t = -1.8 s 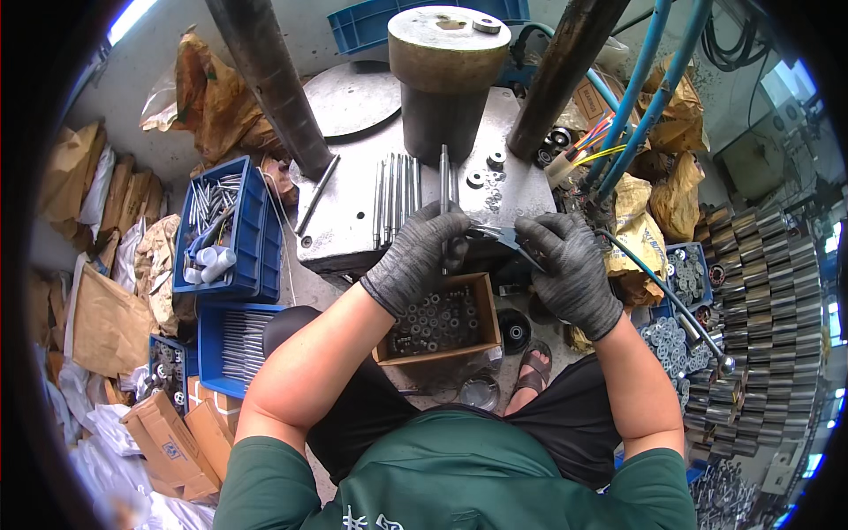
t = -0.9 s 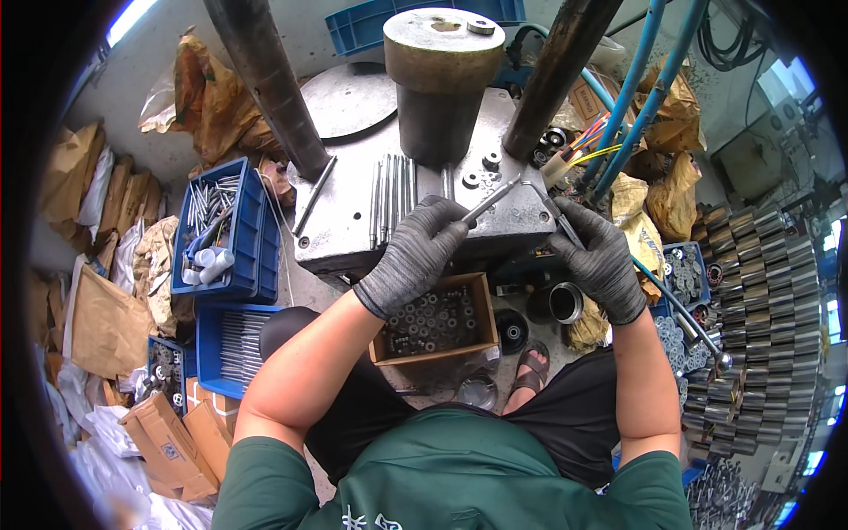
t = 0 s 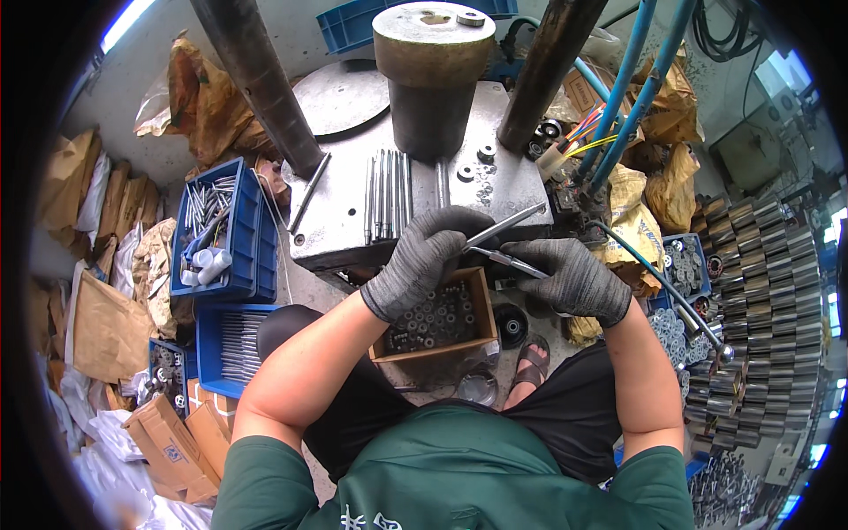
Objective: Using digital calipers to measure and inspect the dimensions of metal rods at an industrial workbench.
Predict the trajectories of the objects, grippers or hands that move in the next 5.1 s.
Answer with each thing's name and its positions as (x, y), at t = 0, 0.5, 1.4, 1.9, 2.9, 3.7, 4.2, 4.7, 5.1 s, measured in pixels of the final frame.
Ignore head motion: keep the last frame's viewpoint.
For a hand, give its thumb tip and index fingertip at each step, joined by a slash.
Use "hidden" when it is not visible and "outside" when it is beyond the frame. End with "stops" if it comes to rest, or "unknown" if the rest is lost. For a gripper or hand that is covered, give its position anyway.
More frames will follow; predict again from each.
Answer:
metal plier-like hand tool: (514, 264) (499, 259) (507, 231) (523, 218) (532, 221) (503, 234) (516, 233) (554, 219) (548, 245)
steel rod: (498, 228) (476, 210) (435, 166) (429, 174) (480, 208) (431, 183) (440, 184) (481, 210) (488, 234)
left hand: (468, 240)/(488, 226) (445, 223)/(474, 204) (415, 194)/(443, 168) (413, 197)/(454, 181) (501, 247)/(497, 241) (451, 209)/(449, 212) (455, 210)/(461, 199) (461, 230)/(469, 206) (465, 243)/(478, 221)
right hand: (520, 287)/(504, 250) (505, 285)/(492, 239) (522, 238)/(516, 220) (528, 228)/(528, 220) (505, 248)/(504, 223) (528, 252)/(511, 219) (536, 249)/(521, 216) (555, 237)/(553, 205) (558, 266)/(545, 233)

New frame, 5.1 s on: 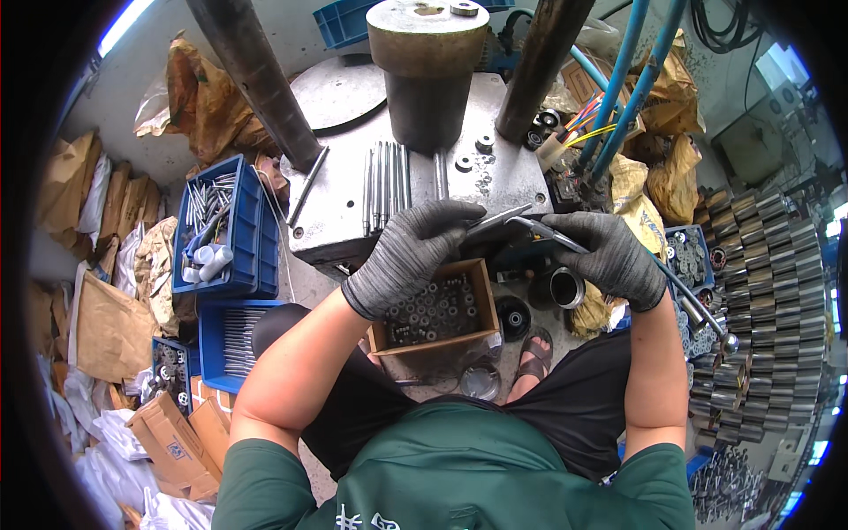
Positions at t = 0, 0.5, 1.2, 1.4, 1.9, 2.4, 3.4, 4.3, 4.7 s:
metal plier-like hand tool: (549, 233) (526, 255) (515, 247) (534, 214) (549, 184) (510, 200) (499, 202) (525, 193) (518, 202)
steel rod: (488, 223) (488, 242) (449, 224) (402, 170) (326, 172) (314, 188) stops
steel rod: (366, 192) (366, 192) (366, 192) (366, 192) (366, 192) (366, 192) (332, 172) (438, 181) (462, 189)
left hand: (465, 232)/(477, 210) (479, 237)/(491, 233) (445, 206)/(478, 212) (404, 191)/(422, 179) (330, 192)/(335, 181) (361, 190)/(356, 175) (330, 155)/(319, 133) (457, 219)/(455, 211) (478, 223)/(476, 223)
right hand: (559, 255)/(545, 222) (537, 277)/(525, 243) (521, 280)/(500, 243) (533, 252)/(522, 231) (547, 214)/(541, 186) (524, 210)/(509, 190) (515, 214)/(502, 194) (495, 218)/(499, 207) (491, 223)/(496, 211)

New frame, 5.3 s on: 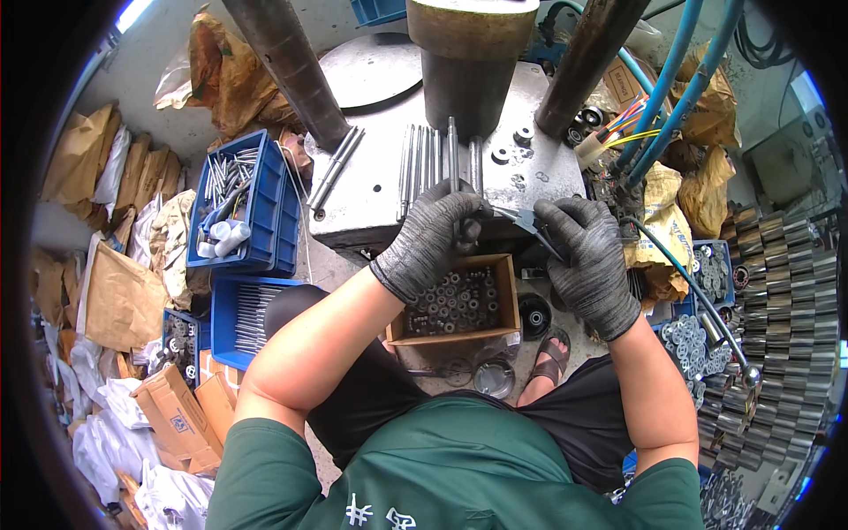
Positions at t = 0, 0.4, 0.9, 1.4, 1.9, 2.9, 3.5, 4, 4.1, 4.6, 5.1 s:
metal plier-like hand tool: (531, 225) (526, 227) (571, 208) (596, 208) (592, 225) (534, 252) (533, 255) (557, 213) (555, 213) (539, 223) (572, 192)
steel rod: (453, 162) (458, 162) (491, 169) (509, 191) (519, 205) (517, 214) (513, 202) (476, 157) (477, 158) (464, 169) (473, 178)
left hand: (476, 197)/(473, 202) (479, 199)/(475, 203) (470, 195)/(485, 206) (484, 218)/(481, 203) (489, 221)/(496, 203) (477, 230)/(512, 209) (475, 209)/(508, 194) (459, 190)/(466, 153) (459, 189)/(469, 152) (460, 200)/(474, 169) (485, 215)/(490, 194)
right hand: (556, 245)/(542, 208) (548, 238)/(538, 212) (578, 226)/(572, 193) (592, 229)/(592, 195) (597, 250)/(589, 212) (540, 279)/(528, 239) (543, 297)/(522, 255) (570, 229)/(565, 202) (566, 227)/(562, 199) (553, 224)/(550, 207) (551, 210)/(555, 198)

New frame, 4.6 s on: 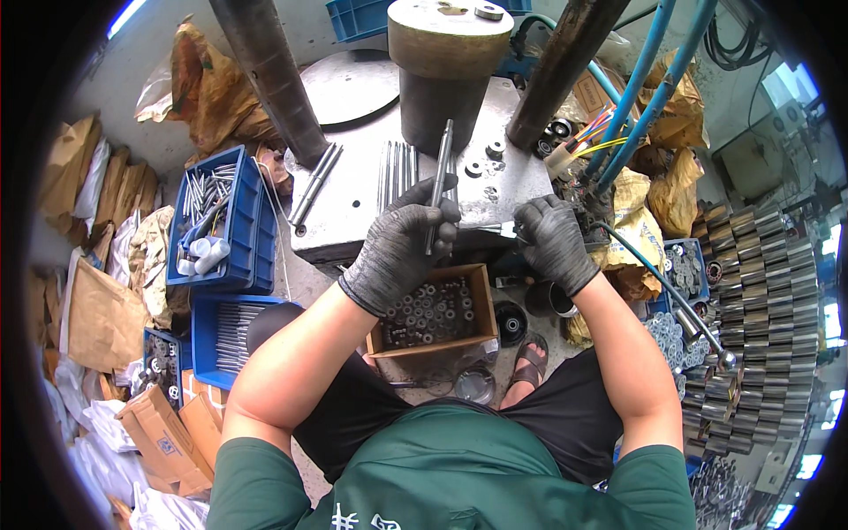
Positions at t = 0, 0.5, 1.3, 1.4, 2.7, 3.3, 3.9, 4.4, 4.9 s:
metal plier-like hand tool: (511, 232) (542, 201) (514, 203) (514, 202) (501, 225) (547, 201) (543, 236) (523, 253) (509, 253)
steel rod: (440, 183) (448, 192) (504, 221) (504, 219) (424, 174) (461, 182) (485, 225) (483, 242) (459, 237)
left hand: (436, 212)/(448, 182) (460, 226)/(464, 206) (477, 236)/(481, 221) (477, 234)/(482, 220) (447, 205)/(448, 209) (446, 204)/(456, 186) (462, 230)/(476, 212) (472, 234)/(485, 235) (456, 213)/(483, 223)
right hand: (524, 232)/(521, 216) (522, 219)/(526, 207) (498, 242)/(491, 216) (497, 243)/(489, 217) (528, 238)/(507, 211) (545, 222)/(542, 189) (551, 256)/(535, 221) (533, 273)/(517, 240) (518, 287)/(495, 242)

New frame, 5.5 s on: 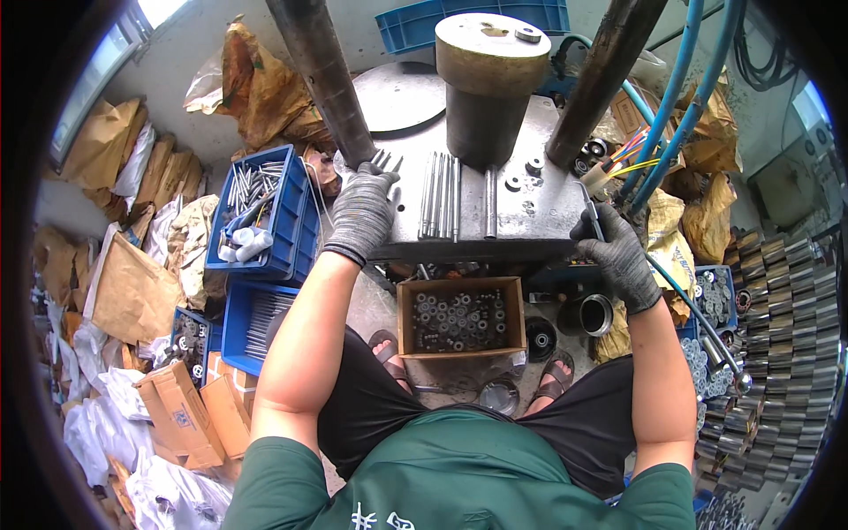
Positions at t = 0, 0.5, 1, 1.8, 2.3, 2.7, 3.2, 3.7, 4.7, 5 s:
metal plier-like hand tool: (592, 216) (572, 217) (542, 233) (588, 212) (576, 214) (553, 224) (541, 230) (579, 215) (553, 252) (537, 257)
steel rod: (394, 172) (374, 188) stops
steel rod: (425, 196) (425, 196) (408, 183) (410, 156) (528, 201) (474, 176) (472, 172) (504, 176) (527, 226) (523, 220)
left hand: (390, 190)/(395, 171) (425, 195)/(417, 179) (403, 184)/(413, 167) (422, 172)/(417, 164) (535, 237)/(532, 240) (498, 203)/(504, 205) (495, 204)/(490, 204) (489, 203)/(499, 205) (493, 229)/(509, 217) (486, 234)/(512, 216)
right hand: (582, 244)/(579, 224) (574, 237)/(571, 214) (555, 243)/(553, 229) (565, 227)/(570, 207) (546, 239)/(552, 211) (567, 255)/(563, 208) (569, 253)/(552, 216) (580, 236)/(577, 208) (561, 277)/(550, 244) (546, 284)/(528, 246)

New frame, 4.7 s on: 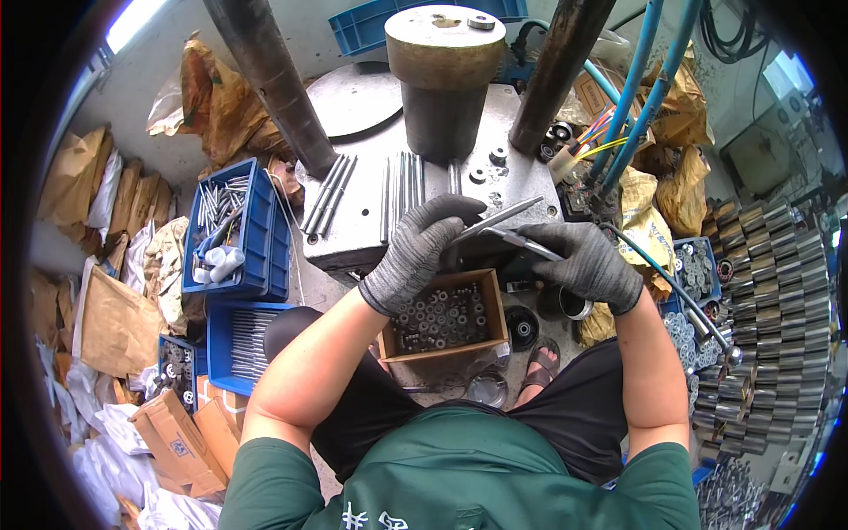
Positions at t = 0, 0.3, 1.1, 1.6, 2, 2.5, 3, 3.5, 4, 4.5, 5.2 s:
metal plier-like hand tool: (525, 242) (509, 250) (526, 228) (525, 219) (510, 226) (525, 200) (517, 189) (559, 163) (561, 162) (544, 164) (516, 208)
steel rod: (494, 220) (490, 214) (455, 189) (432, 159) (431, 161) (438, 178) (441, 181) (441, 178) (428, 182) (453, 176) (426, 179)
left hand: (461, 225)/(476, 211) (454, 231)/(479, 210) (428, 199)/(456, 181) (422, 187)/(429, 157) (428, 195)/(433, 169) (436, 200)/(441, 176) (443, 201)/(447, 175) (443, 200)/(446, 175) (441, 206)/(446, 188) (472, 210)/(468, 199) (455, 196)/(454, 196)
right hand: (535, 267)/(521, 235) (521, 276)/(499, 239) (529, 264)/(515, 232) (537, 228)/(524, 202) (521, 233)/(509, 211) (526, 209)/(527, 198) (519, 201)/(522, 191) (540, 179)/(546, 168) (537, 178)/(542, 157) (515, 194)/(518, 164) (506, 246)/(506, 199)

